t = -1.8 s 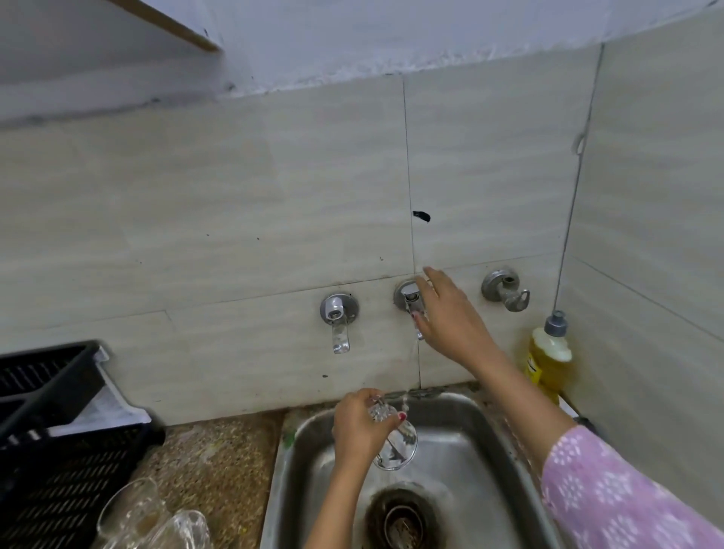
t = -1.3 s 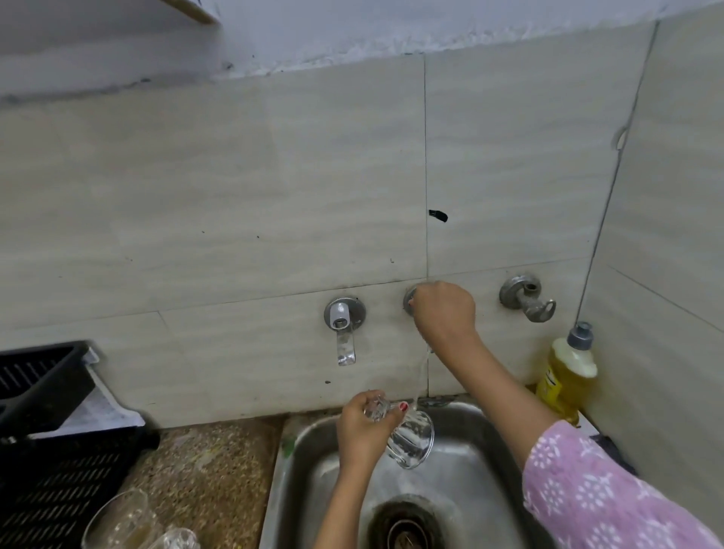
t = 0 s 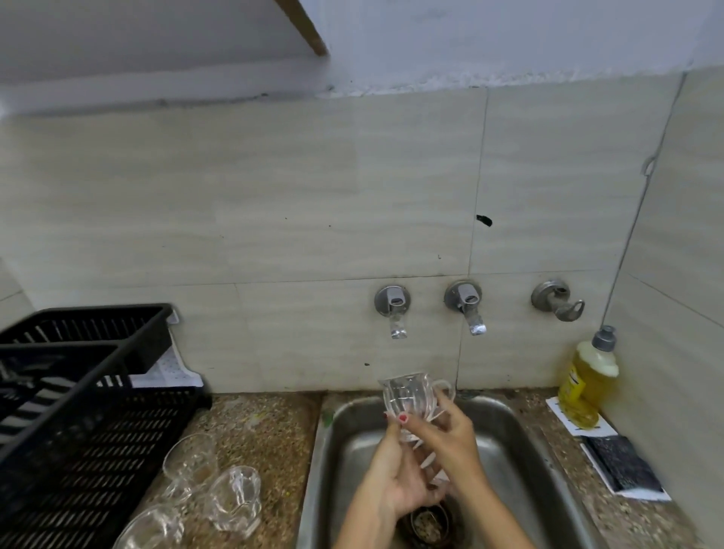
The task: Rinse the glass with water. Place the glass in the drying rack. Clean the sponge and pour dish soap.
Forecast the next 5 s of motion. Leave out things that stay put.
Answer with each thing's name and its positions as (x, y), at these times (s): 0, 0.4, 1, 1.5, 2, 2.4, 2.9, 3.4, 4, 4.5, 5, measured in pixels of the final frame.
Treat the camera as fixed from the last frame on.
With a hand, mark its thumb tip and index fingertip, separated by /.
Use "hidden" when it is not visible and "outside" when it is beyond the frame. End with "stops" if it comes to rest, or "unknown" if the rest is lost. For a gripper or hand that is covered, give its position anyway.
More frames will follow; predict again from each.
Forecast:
clear glass cup with handle: (408, 404) (380, 401) (300, 427) (124, 340) outside outside outside outside outside outside hidden
left hand: (394, 407)/(446, 430) (363, 424)/(370, 440) (237, 406)/(212, 416) (34, 363)/(35, 376) outside outside outside outside outside (326, 377)/(307, 335) (519, 373)/(519, 332)
right hand: (399, 420)/(416, 390) (360, 418)/(381, 392) (286, 416)/(313, 406) (86, 314)/(123, 298) outside outside outside outside outside (363, 353)/(367, 320) (571, 370)/(586, 344)

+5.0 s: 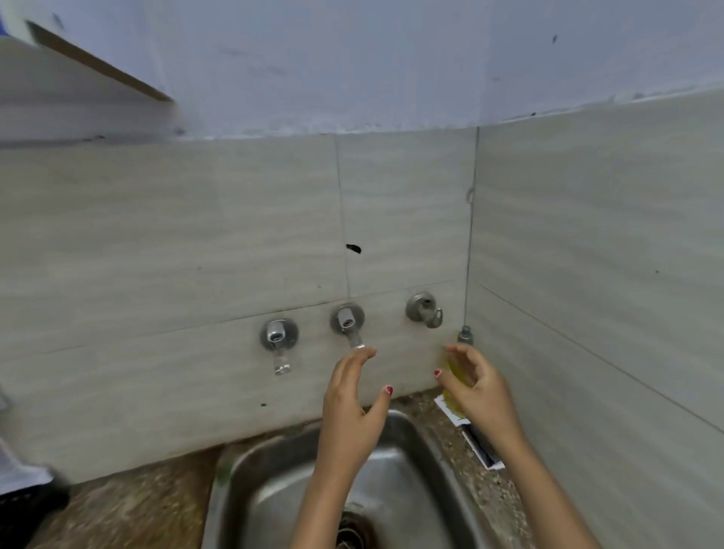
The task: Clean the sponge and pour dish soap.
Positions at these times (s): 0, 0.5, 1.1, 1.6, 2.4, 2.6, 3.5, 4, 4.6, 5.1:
chrome tap lever handle: (346, 318) (346, 318) (346, 318) (353, 317) (360, 311) stops
black speckled scrub sponge: (481, 446) (486, 433) (432, 400) (370, 396) (361, 381) (365, 381) (351, 398) (357, 403) (349, 397) (343, 379)
left hand: (387, 387)/(382, 350) (383, 397)/(382, 369) (352, 345)/(354, 316) (345, 323)/(361, 309) (357, 307)/(351, 300) (344, 365)/(338, 348) (316, 401)/(320, 395) (315, 404)/(319, 399) (308, 404)/(313, 398) (302, 405)/(305, 401)
right hand: (431, 374)/(438, 350) (479, 454)/(487, 423) (437, 415)/(437, 406) (368, 398)/(369, 385) (360, 382)/(358, 370) (357, 381)/(358, 373) (349, 402)/(346, 399) (357, 408)/(358, 394) (352, 403)/(351, 382) (342, 386)/(347, 371)

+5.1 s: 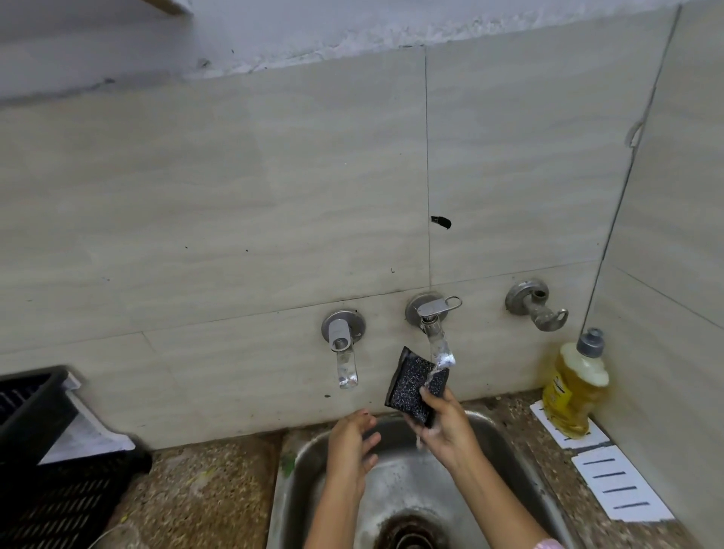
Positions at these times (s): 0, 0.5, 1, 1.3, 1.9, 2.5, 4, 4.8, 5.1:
black speckled scrub sponge: (416, 387) (426, 413) (439, 422) (445, 419) (429, 416) (434, 415) (411, 400) (434, 393) (419, 393)
left hand: (366, 416)/(370, 410) (379, 420)/(383, 415) (432, 426)/(432, 424) (445, 424)/(441, 417) (427, 390)/(441, 405) (439, 405)/(447, 400) (413, 393)/(418, 389) (434, 408)/(437, 381) (425, 398)/(415, 377)
right hand: (415, 393)/(421, 376) (427, 413)/(426, 395) (443, 421)/(436, 405) (478, 396)/(477, 374) (496, 399)/(499, 383) (495, 396)/(501, 379) (484, 372)/(485, 356) (490, 363)/(491, 346) (486, 358)/(487, 342)

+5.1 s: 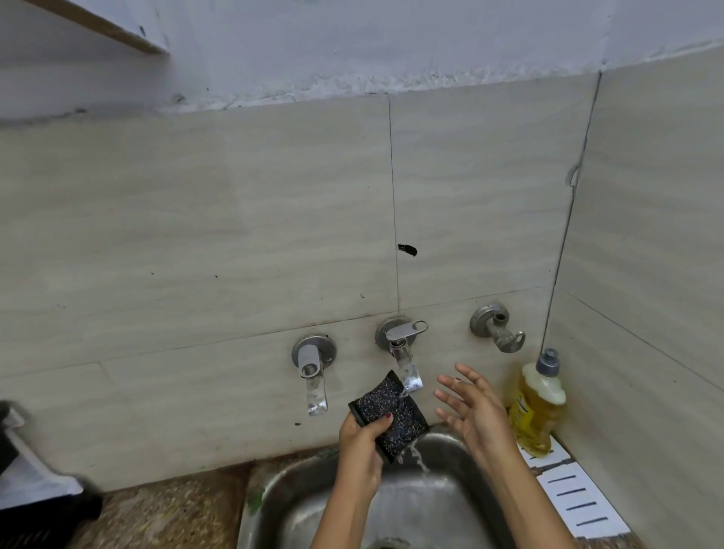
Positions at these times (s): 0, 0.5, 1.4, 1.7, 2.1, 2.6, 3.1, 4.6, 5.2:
chrome tap lever handle: (406, 331) (406, 331) (406, 331) (400, 335) (394, 335) (393, 336) (397, 343) stops
black speckled scrub sponge: (389, 417) (408, 433) (400, 437) (396, 441) (384, 446) (371, 450) (373, 455) (414, 530) (410, 526)
yellow dish soap bottle: (536, 405) (536, 405) (536, 405) (536, 405) (536, 405) (536, 405) (536, 405) (517, 454) (508, 436)
left hand: (395, 422)/(385, 401) (410, 439)/(410, 414) (403, 440)/(402, 418) (399, 439)/(398, 422) (389, 443)/(389, 425) (371, 449)/(366, 425) (370, 468)/(371, 439) (409, 512)/(412, 506) (399, 499)/(407, 501)
right hand: (452, 380)/(453, 364) (458, 361)/(459, 345) (413, 344)/(419, 314) (396, 338)/(400, 323) (402, 341)/(393, 336) (390, 337)/(396, 330) (511, 460)/(511, 451) (506, 460)/(487, 425) (501, 414)/(467, 407)

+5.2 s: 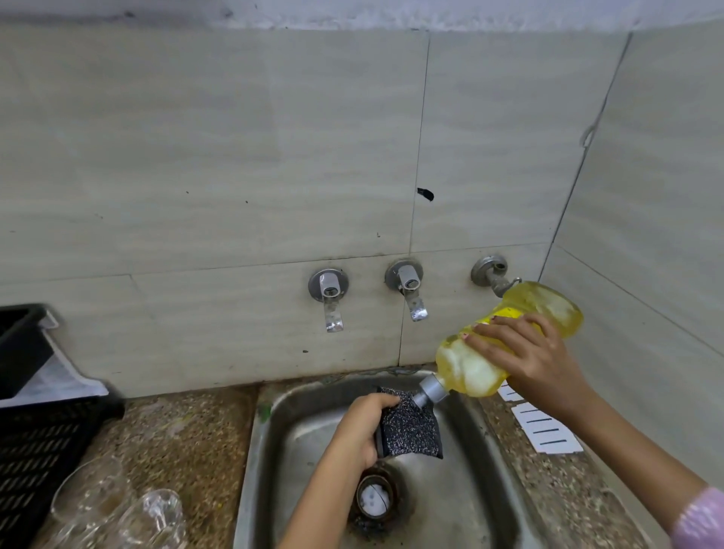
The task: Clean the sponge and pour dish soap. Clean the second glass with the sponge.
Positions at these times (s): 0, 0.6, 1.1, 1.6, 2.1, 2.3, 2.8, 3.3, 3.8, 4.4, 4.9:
black speckled scrub sponge: (408, 424) (418, 422) (419, 409) (417, 387) (411, 400) (410, 400) (416, 401) (414, 406) (411, 452) (368, 482) (303, 468)
yellow dish soap bottle: (506, 343) (504, 323) (498, 336) (498, 383) (533, 363) (529, 356) (524, 354) stops
clear glass cup with handle: (154, 522) (154, 522) (154, 522) (154, 522) (154, 522) (154, 522) (154, 522) (154, 522) (154, 522) (154, 522) (170, 522)
left hand: (400, 405)/(407, 407) (408, 401)/(415, 405) (410, 391)/(418, 393) (411, 372)/(418, 373) (406, 385)/(410, 384) (404, 385)/(409, 385) (411, 387)/(415, 386) (408, 391)/(411, 392) (403, 428)/(413, 427) (266, 472)/(267, 462) (164, 506)/(139, 483)
right hand: (499, 334)/(469, 329) (494, 310)/(468, 309) (512, 344)/(477, 315) (492, 400)/(492, 374) (511, 359)/(536, 357) (510, 349)/(537, 346) (509, 350)/(529, 356) (512, 356)/(525, 360) (413, 440)/(411, 421) (356, 477)/(368, 461) (301, 463)/(307, 453)

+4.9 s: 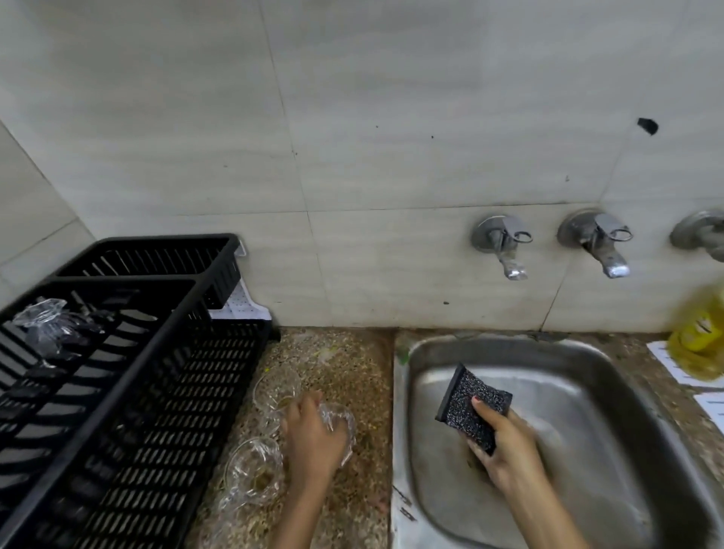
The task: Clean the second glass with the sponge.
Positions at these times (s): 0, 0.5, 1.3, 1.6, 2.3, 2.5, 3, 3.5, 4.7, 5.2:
black speckled scrub sponge: (473, 409) (461, 409) (476, 422) (476, 419) (571, 431) (627, 436) (677, 442) (635, 401) (643, 402) (666, 389)
clear glass cup with handle: (335, 431) (339, 431) (341, 429) (345, 424) (457, 398) (495, 414) (508, 419) (552, 436) (593, 407) (612, 380)
left hand: (341, 416)/(318, 394) (356, 432)/(322, 401) (371, 453)/(307, 411) (372, 445)/(325, 406) (487, 435)/(447, 371) (543, 439)/(498, 389) (561, 441)/(493, 387) (604, 446)/(592, 432) (654, 432)/(626, 390) (659, 394)/(581, 331)
right hand: (469, 404)/(478, 396) (458, 403)/(466, 397) (472, 415)/(480, 408) (472, 415)/(480, 407) (565, 425)/(576, 418) (622, 428)/(631, 417) (674, 434)/(677, 421) (630, 418)/(647, 382) (648, 391)/(621, 387) (643, 376)/(640, 374)

